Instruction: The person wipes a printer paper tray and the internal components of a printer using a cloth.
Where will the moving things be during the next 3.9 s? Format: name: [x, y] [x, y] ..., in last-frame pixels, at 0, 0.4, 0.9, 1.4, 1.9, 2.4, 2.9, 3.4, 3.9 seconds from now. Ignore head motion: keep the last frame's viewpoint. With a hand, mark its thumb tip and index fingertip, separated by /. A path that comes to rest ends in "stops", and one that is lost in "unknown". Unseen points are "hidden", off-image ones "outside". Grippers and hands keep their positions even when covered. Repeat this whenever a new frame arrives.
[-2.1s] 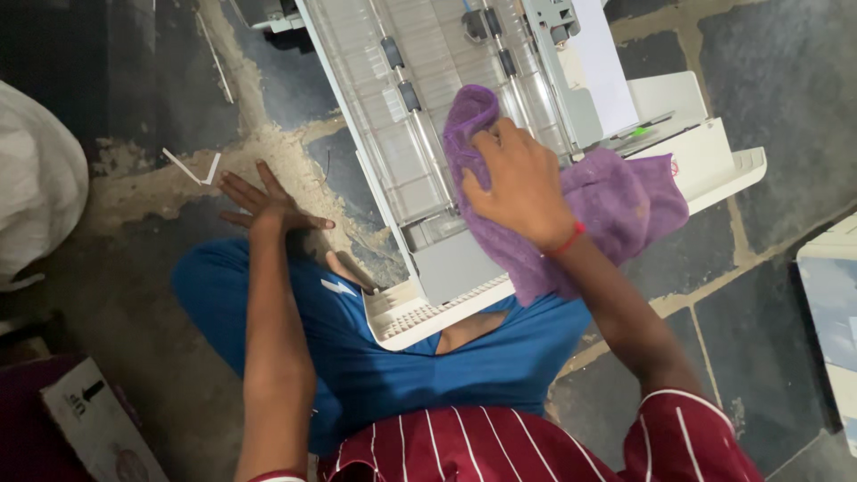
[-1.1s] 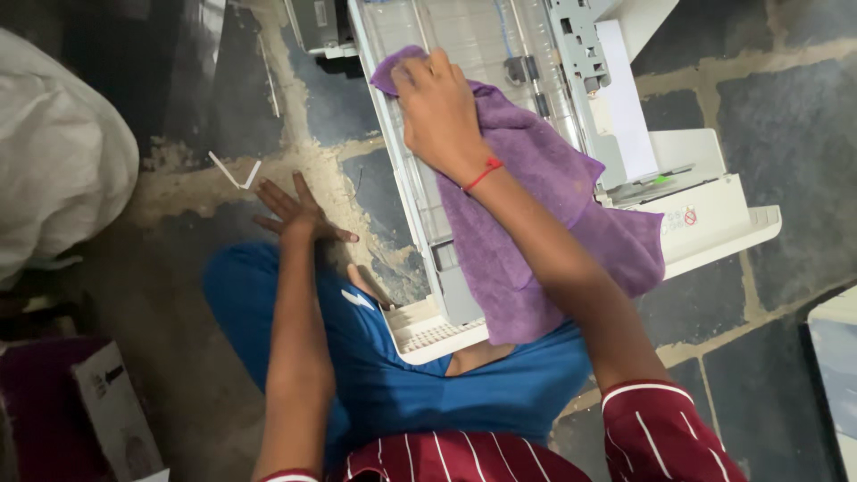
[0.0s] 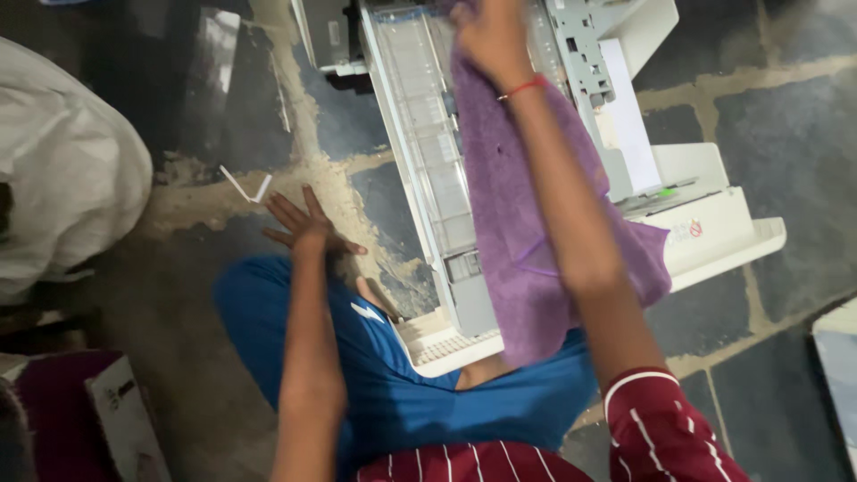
purple cloth: [529, 214] [529, 210] [525, 198] [527, 216] [559, 248] [565, 220] [547, 212] [551, 281] [544, 230]
right hand: [464, 11]/outside [453, 26]/[443, 13] outside [403, 69]/[394, 39] [450, 209]/[431, 181] [598, 5]/outside [525, 46]/[536, 39] [553, 221]/[586, 221] [563, 154]/[587, 106]

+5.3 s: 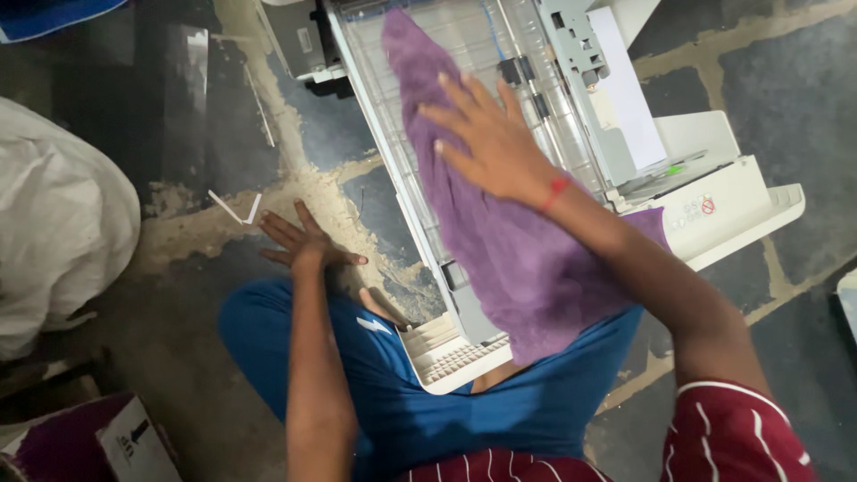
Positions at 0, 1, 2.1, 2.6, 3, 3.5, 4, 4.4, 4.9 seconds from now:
purple cloth: [516, 241] [533, 264] [634, 325] [711, 286] [678, 298] [738, 275] [632, 221] [605, 238] [600, 256]
right hand: [443, 150]/[427, 109] [587, 218]/[576, 199] [660, 300]/[669, 299] [594, 261]/[603, 247] [594, 312]/[612, 291] [688, 306]/[702, 310] [501, 143]/[502, 147] [507, 154]/[505, 156] [534, 228]/[531, 227]

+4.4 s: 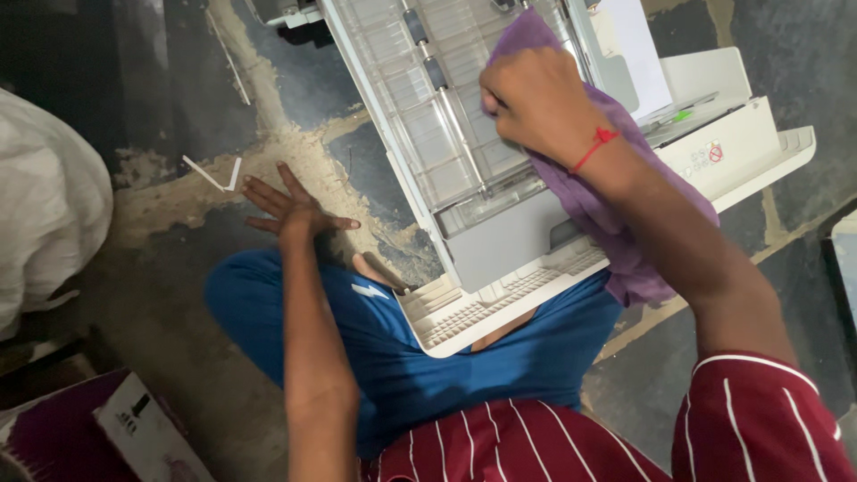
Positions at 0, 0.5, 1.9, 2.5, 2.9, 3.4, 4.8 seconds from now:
purple cloth: [603, 201] [595, 220] [598, 219] [619, 226] [568, 248] [624, 246] [597, 214]
right hand: [501, 106]/[498, 108] [526, 189]/[522, 188] [593, 135]/[596, 117] [529, 187]/[518, 169] [517, 189]/[503, 176] [647, 172]/[647, 154] [528, 59]/[523, 50]

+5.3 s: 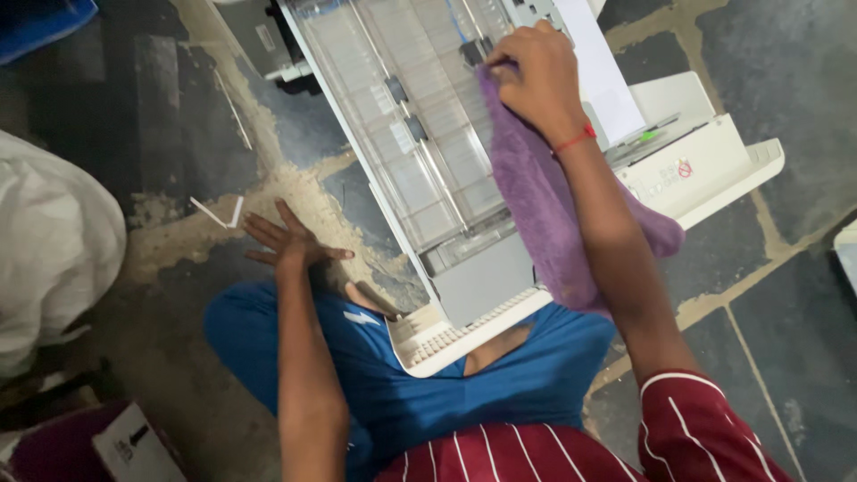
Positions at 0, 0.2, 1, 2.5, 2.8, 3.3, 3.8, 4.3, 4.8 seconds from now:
purple cloth: [552, 214] [555, 207] [551, 212] [558, 220] [554, 215] [555, 210] [531, 184] [520, 194] [520, 186]
right hand: [503, 70]/[493, 63] [511, 65]/[496, 37] [466, 71]/[468, 39] [467, 73]/[471, 44] [466, 72]/[470, 44] [489, 80]/[496, 65] outside [444, 51]/[438, 46] [420, 11]/[419, 6]

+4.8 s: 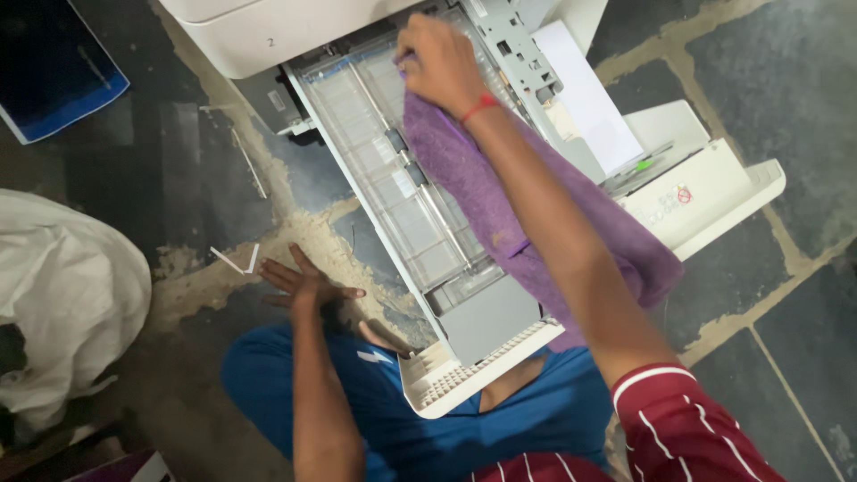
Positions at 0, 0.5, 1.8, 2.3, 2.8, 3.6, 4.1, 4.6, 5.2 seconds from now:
purple cloth: [516, 214] [506, 226] [548, 271] [590, 258] [562, 289] [566, 373] [557, 362] [557, 362] [627, 291]
grey sliding printer tray: [491, 316] [491, 316] [491, 316] [491, 316] [491, 316] [491, 316] [491, 316] [510, 307] [516, 295]
left hand: [363, 287]/[285, 245] [358, 285]/[279, 242] [363, 290]/[286, 250] [355, 292]/[279, 253] [358, 296]/[282, 256] [360, 301]/[285, 260] [361, 297]/[282, 262] [365, 301]/[288, 264] [368, 301]/[290, 267]
right hand: [406, 66]/[405, 62] [401, 77]/[395, 72] [594, 230]/[600, 206] [602, 90]/[618, 76] [480, 177]/[470, 170] [534, 358]/[546, 345] [560, 339]/[556, 316] [546, 297]/[550, 276] [652, 208]/[681, 218]

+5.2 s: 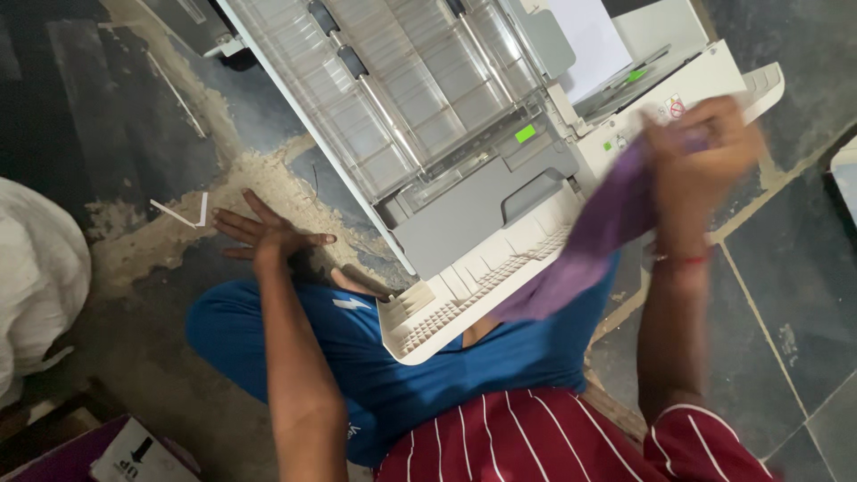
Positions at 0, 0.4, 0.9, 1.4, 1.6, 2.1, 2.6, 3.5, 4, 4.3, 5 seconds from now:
purple cloth: [609, 221] [573, 167] [601, 227] [623, 208] [617, 218] [604, 248] [590, 252] [609, 229] [590, 264] [637, 280] [636, 292]
clear plastic paper guide cover: [395, 67] [395, 67] [395, 67] [392, 75] [398, 72] [393, 48] [395, 42] [411, 88] [407, 90] [406, 102] [417, 121]
left hand: [331, 234]/[239, 196] [332, 235]/[240, 195] [355, 160]/[320, 134] [496, 144]/[485, 128] [498, 143]/[497, 130] [503, 166]/[507, 141] [525, 170]/[516, 152] [509, 164]/[497, 158] [520, 171]/[496, 156] [529, 183]/[506, 157] [519, 204]/[509, 162]
right hand: [646, 124]/[677, 137] [563, 148]/[596, 105] [560, 170]/[556, 148] [590, 155]/[599, 134] [572, 167]/[569, 143] [546, 184]/[538, 158] [548, 205]/[534, 189] [511, 219]/[505, 185] [520, 191]/[528, 200] [699, 200]/[674, 221] [696, 244]/[679, 216]

